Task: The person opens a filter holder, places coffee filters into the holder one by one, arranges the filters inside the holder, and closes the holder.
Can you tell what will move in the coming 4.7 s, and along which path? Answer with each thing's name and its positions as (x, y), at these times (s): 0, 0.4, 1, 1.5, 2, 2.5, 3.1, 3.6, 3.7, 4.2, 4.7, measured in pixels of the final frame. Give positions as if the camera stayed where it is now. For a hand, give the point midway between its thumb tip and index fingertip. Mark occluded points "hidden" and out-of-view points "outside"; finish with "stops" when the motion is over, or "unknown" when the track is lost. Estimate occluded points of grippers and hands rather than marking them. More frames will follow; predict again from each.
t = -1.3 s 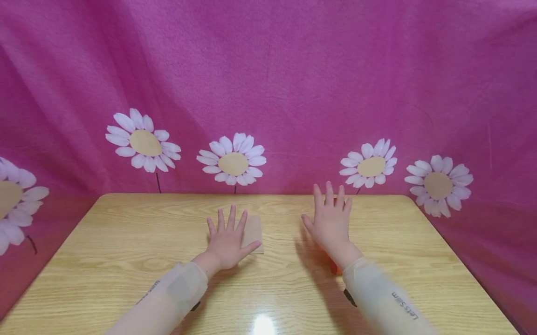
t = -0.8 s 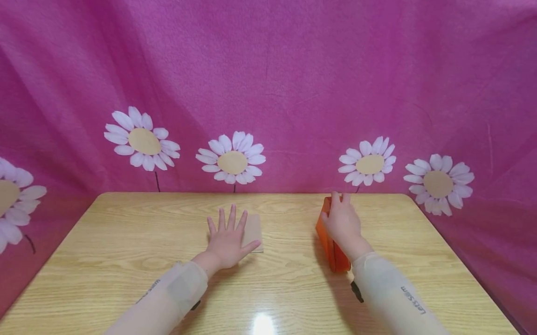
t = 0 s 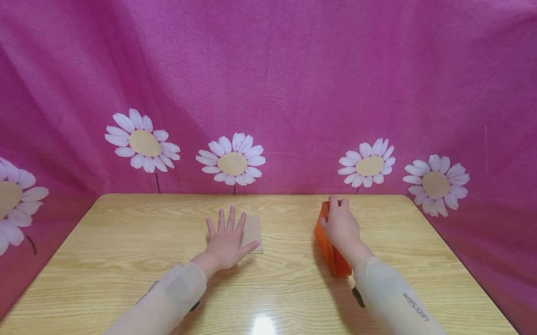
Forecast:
orange filter holder with translucent lid: (331, 248) (325, 253) (309, 262) (293, 267) (276, 270) (262, 275) (253, 273) (252, 272) (252, 272) (251, 271) (251, 264)
right hand: (328, 207) (320, 212) (300, 225) (283, 233) (263, 238) (249, 244) (241, 244) (240, 244) (240, 244) (241, 243) (245, 241)

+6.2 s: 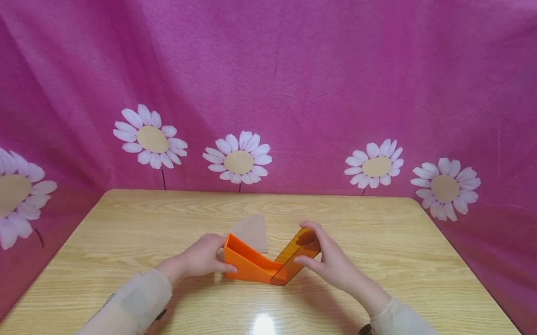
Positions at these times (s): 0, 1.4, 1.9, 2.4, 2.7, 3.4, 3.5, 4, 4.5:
stack of brown paper coffee filters: (251, 233) (251, 233) (251, 233) (251, 233) (251, 233) (251, 233) (251, 233) (253, 226) (267, 224)
left hand: (245, 257) (242, 257) (242, 256) (243, 257) (241, 256) (235, 256) stops
right hand: (298, 238) (314, 241) (325, 242) (294, 239) (276, 248) (266, 252) (265, 252) (265, 252) (286, 243)

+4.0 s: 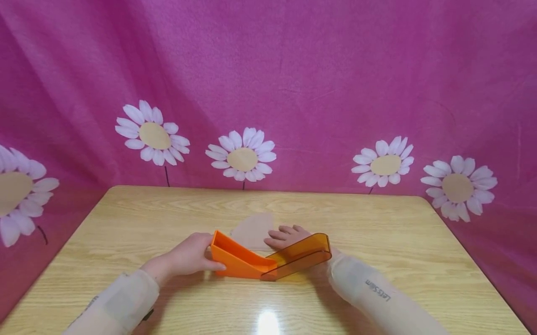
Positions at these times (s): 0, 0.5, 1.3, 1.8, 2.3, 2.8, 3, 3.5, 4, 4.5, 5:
orange filter holder with translucent lid: (258, 262) (258, 262) (259, 262) (259, 262) (259, 262) (259, 261) (258, 256) (262, 251) (263, 249) stops
stack of brown paper coffee filters: (255, 232) (272, 228) (301, 227) (312, 227) (319, 229) (320, 230) (328, 236) (329, 254) (335, 260) (343, 262) (343, 262)
left hand: (235, 255) (234, 255) (234, 255) (234, 255) (234, 255) (234, 255) (234, 251) (237, 245) stops
right hand: (269, 252) (290, 244) (313, 241) (329, 241) (333, 242) (330, 242) (332, 245) (335, 250) (340, 256) (350, 237) (351, 244)

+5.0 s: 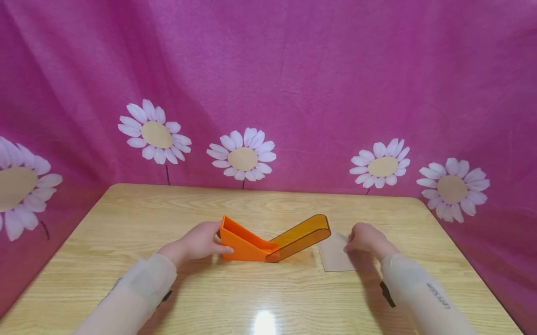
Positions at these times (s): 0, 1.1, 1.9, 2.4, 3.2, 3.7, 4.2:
brown paper coffee filter: (337, 250) (351, 235) (354, 209) (344, 186) (292, 192) (269, 211) (263, 222)
right hand: (348, 243) (363, 231) (368, 209) (360, 189) (312, 193) (287, 208) (281, 218)

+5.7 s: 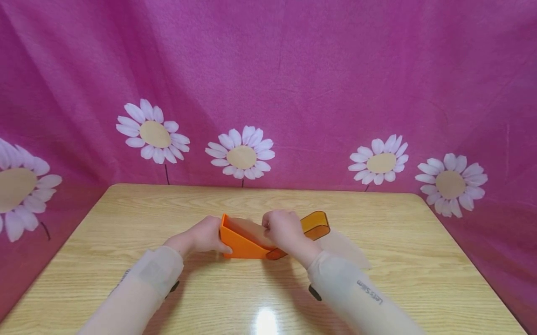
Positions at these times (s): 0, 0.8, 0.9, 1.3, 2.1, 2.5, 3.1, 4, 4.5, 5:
brown paper coffee filter: hidden hidden hidden hidden hidden (337, 248) (339, 246) (346, 235) (349, 223) (347, 207)
right hand: (271, 228) (275, 218) (279, 211) (323, 193) (344, 243) (348, 241) (353, 237) (358, 227) (360, 217) (361, 203)

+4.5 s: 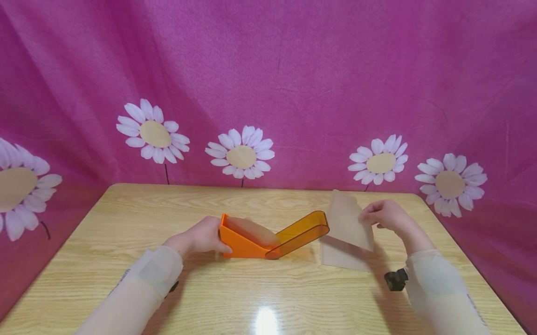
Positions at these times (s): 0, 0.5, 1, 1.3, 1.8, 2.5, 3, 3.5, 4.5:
brown paper coffee filter: (348, 222) (346, 206) (338, 188) (329, 183) (311, 180) (277, 197) (265, 210) (259, 222) (253, 231)
right hand: (359, 217) (360, 203) (356, 187) (348, 183) (331, 180) (297, 194) (283, 205) (274, 214) (266, 226)

